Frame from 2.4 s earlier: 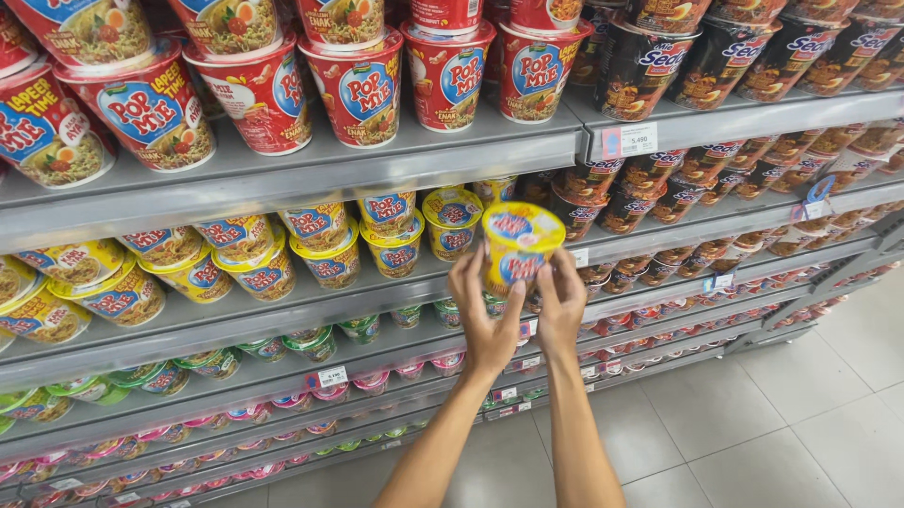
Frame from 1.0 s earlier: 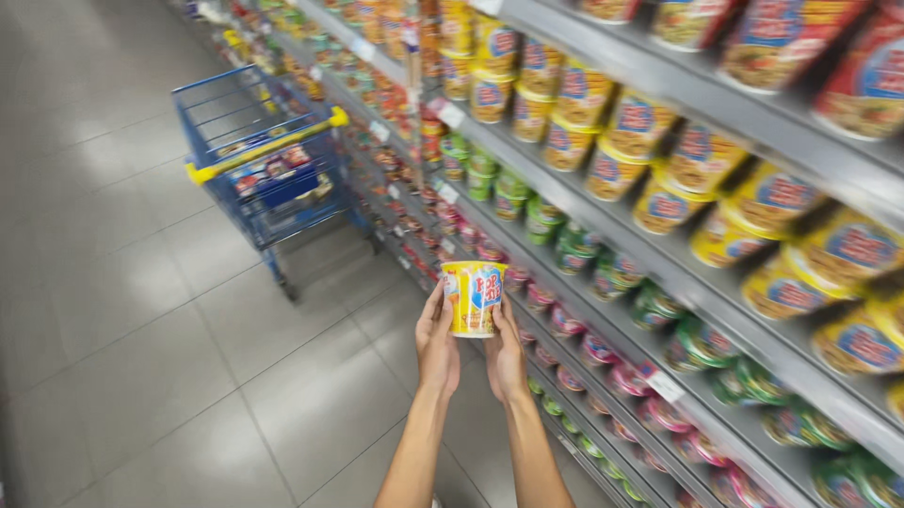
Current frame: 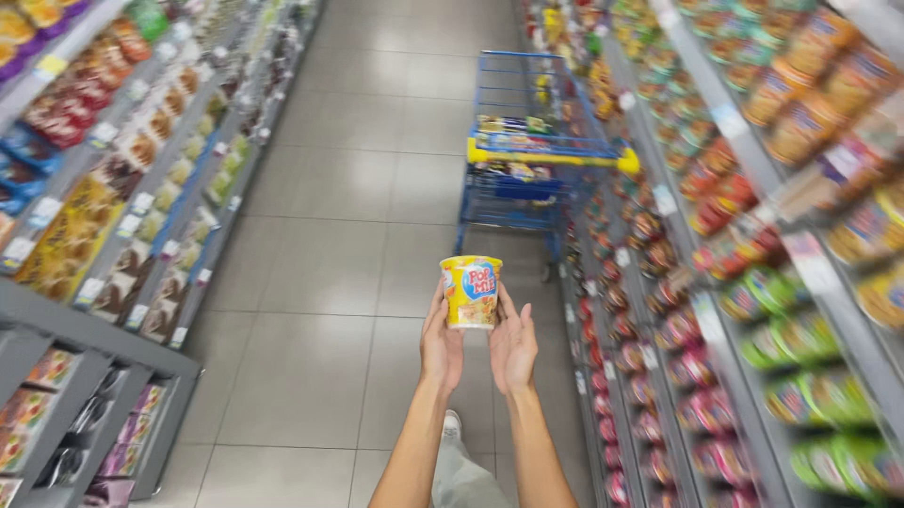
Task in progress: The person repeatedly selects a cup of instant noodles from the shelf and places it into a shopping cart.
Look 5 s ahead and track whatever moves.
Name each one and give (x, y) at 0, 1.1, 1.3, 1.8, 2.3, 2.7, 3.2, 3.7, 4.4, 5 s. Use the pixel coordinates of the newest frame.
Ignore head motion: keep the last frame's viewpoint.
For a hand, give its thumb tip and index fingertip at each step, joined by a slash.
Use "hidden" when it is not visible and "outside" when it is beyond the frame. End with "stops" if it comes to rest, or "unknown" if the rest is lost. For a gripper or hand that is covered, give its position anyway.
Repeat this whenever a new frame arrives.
yellow Pop Mie noodle cup: (472, 291) (385, 135) (376, 99) (375, 48) (429, 25) (483, 44) (526, 91) (515, 143) (506, 166) (508, 163)
left hand: (448, 301)/(444, 277) (372, 146)/(364, 137) (363, 107)/(358, 100) (361, 52)/(361, 49) (421, 25)/(420, 26) (467, 63)/(476, 44) (509, 104)/(526, 97) (503, 153)/(513, 158) (495, 172)/(499, 177) (498, 168)/(499, 169)
right hand: (530, 304)/(495, 280) (424, 131)/(404, 131) (414, 97)/(397, 97) (407, 47)/(395, 51) (457, 24)/(451, 28) (503, 46)/(499, 50) (538, 93)/(539, 103) (526, 145)/(519, 154) (514, 171)/(503, 184) (512, 168)/(505, 185)

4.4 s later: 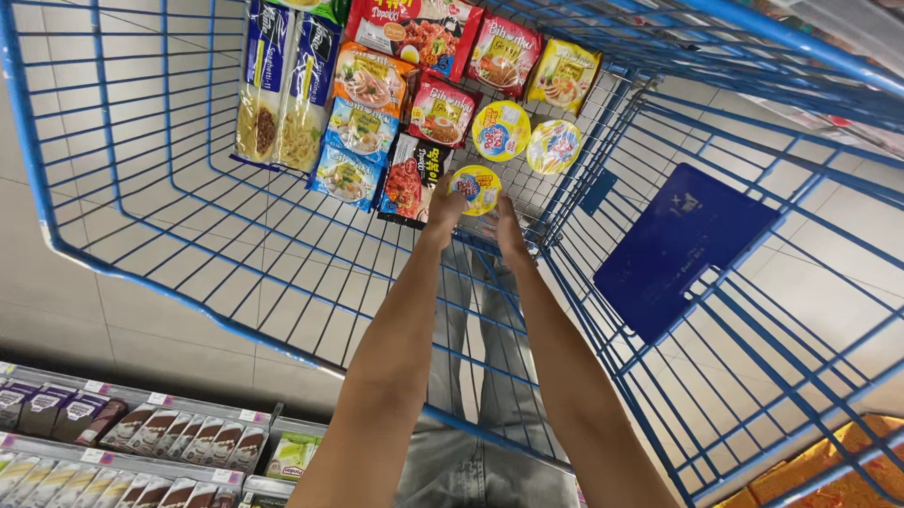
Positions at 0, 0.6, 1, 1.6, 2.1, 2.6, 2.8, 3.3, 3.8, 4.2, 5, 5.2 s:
left hand: (468, 207)/(454, 173) (456, 195)/(438, 172) (457, 202)/(456, 190) (899, 496)/outside outside outside outside outside outside outside outside outside
right hand: (503, 186)/(495, 189) (497, 190)/(501, 187) (532, 222)/(529, 214) outside outside outside outside outside outside outside outside outside

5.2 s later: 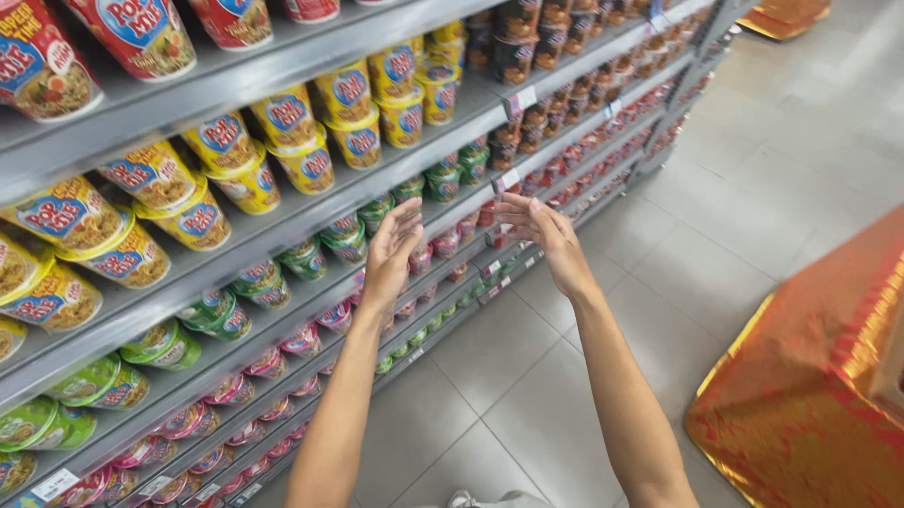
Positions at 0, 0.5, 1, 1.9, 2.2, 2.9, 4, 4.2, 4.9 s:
yellow Pop Mie noodle cup: (394, 69) (394, 69) (411, 77) (433, 141) (365, 228) outside outside outside hidden
left hand: (420, 229)/(415, 199) (431, 134)/(398, 105) (447, 108)/(385, 85) (437, 157)/(398, 149) (365, 247)/(330, 247) outside outside outside unknown
right hand: (532, 200)/(502, 194) (475, 110)/(456, 106) (446, 56)/(433, 54) (462, 134)/(445, 114) (404, 207)/(372, 195) outside outside outside unknown

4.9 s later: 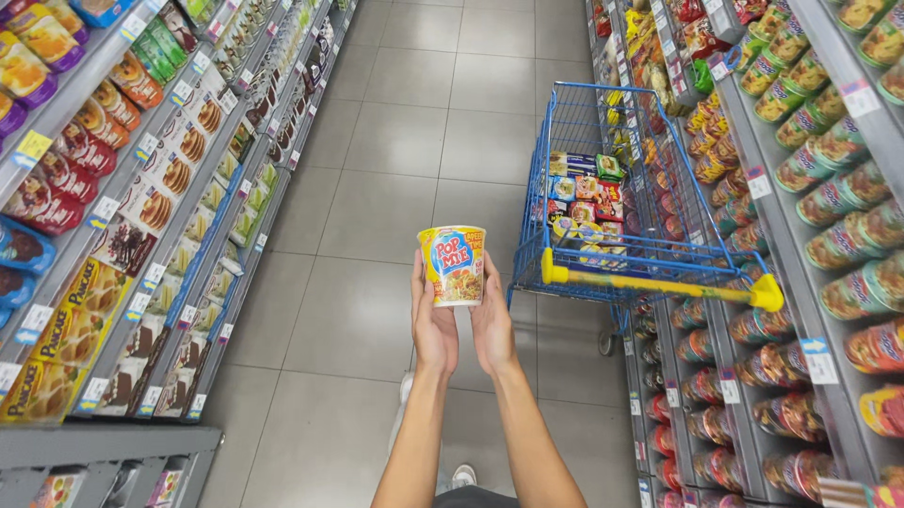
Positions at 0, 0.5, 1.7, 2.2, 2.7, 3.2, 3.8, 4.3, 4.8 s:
yellow Pop Mie noodle cup: (453, 264) (432, 139) (583, 74) (622, 136) (586, 216) (552, 257) (564, 249) stops
left hand: (431, 281)/(418, 251) (410, 145)/(402, 126) (561, 67)/(569, 50) (599, 135)/(615, 123) (583, 207)/(587, 208) (551, 251)/(547, 251) (559, 239)/(551, 241) (567, 226)/(552, 228) (561, 234)/(547, 234)
right hand: (489, 279)/(483, 250) (462, 144)/(459, 128) (608, 84)/(602, 81) (645, 135)/(643, 140) (610, 217)/(595, 227) (570, 261)/(558, 269) (581, 251)/(575, 259) (587, 244)/(581, 253) (587, 244)/(581, 254)

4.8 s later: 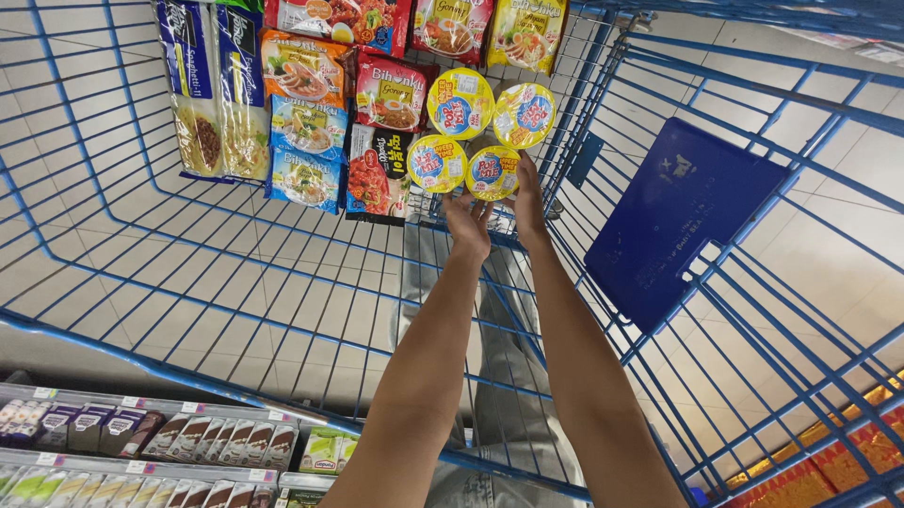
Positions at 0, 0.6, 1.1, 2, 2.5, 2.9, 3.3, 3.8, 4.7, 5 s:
left hand: (472, 192)/(446, 186) (469, 197)/(469, 190) (797, 451)/(890, 347) unknown
right hand: (521, 158)/(519, 147) (529, 197)/(520, 187) outside/(876, 321) outside outside outside outside outside outside outside

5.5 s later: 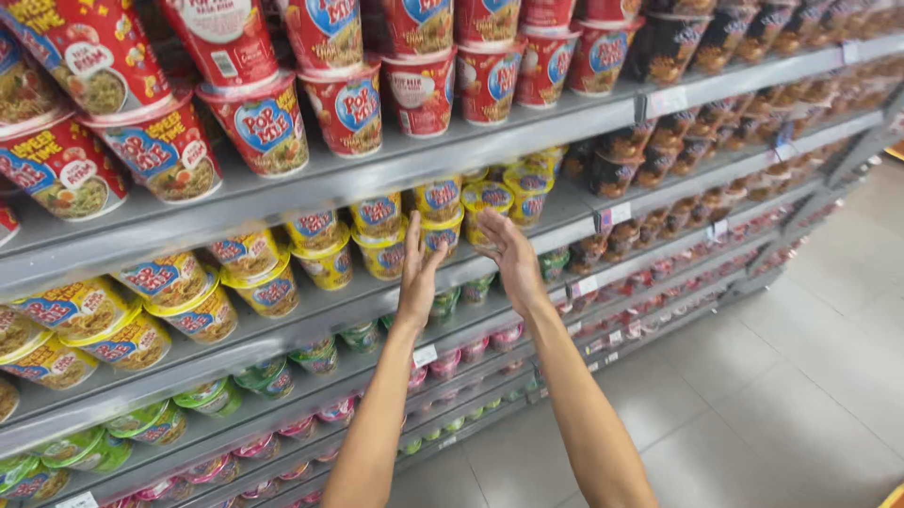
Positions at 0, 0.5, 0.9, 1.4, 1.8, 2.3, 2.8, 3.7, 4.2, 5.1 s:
yellow Pop Mie noodle cup: (438, 196) (453, 197) (473, 203) (415, 317) (310, 420) outside outside hidden hidden hidden
left hand: (446, 242)/(418, 210) (472, 215)/(427, 188) (480, 241)/(443, 209) (396, 332)/(371, 312) (301, 442)/(259, 437) outside outside unknown
right hand: (507, 222)/(485, 209) (496, 165)/(470, 162) (510, 227)/(498, 200) (438, 309)/(433, 277) (334, 403)/(318, 369) outside outside unknown

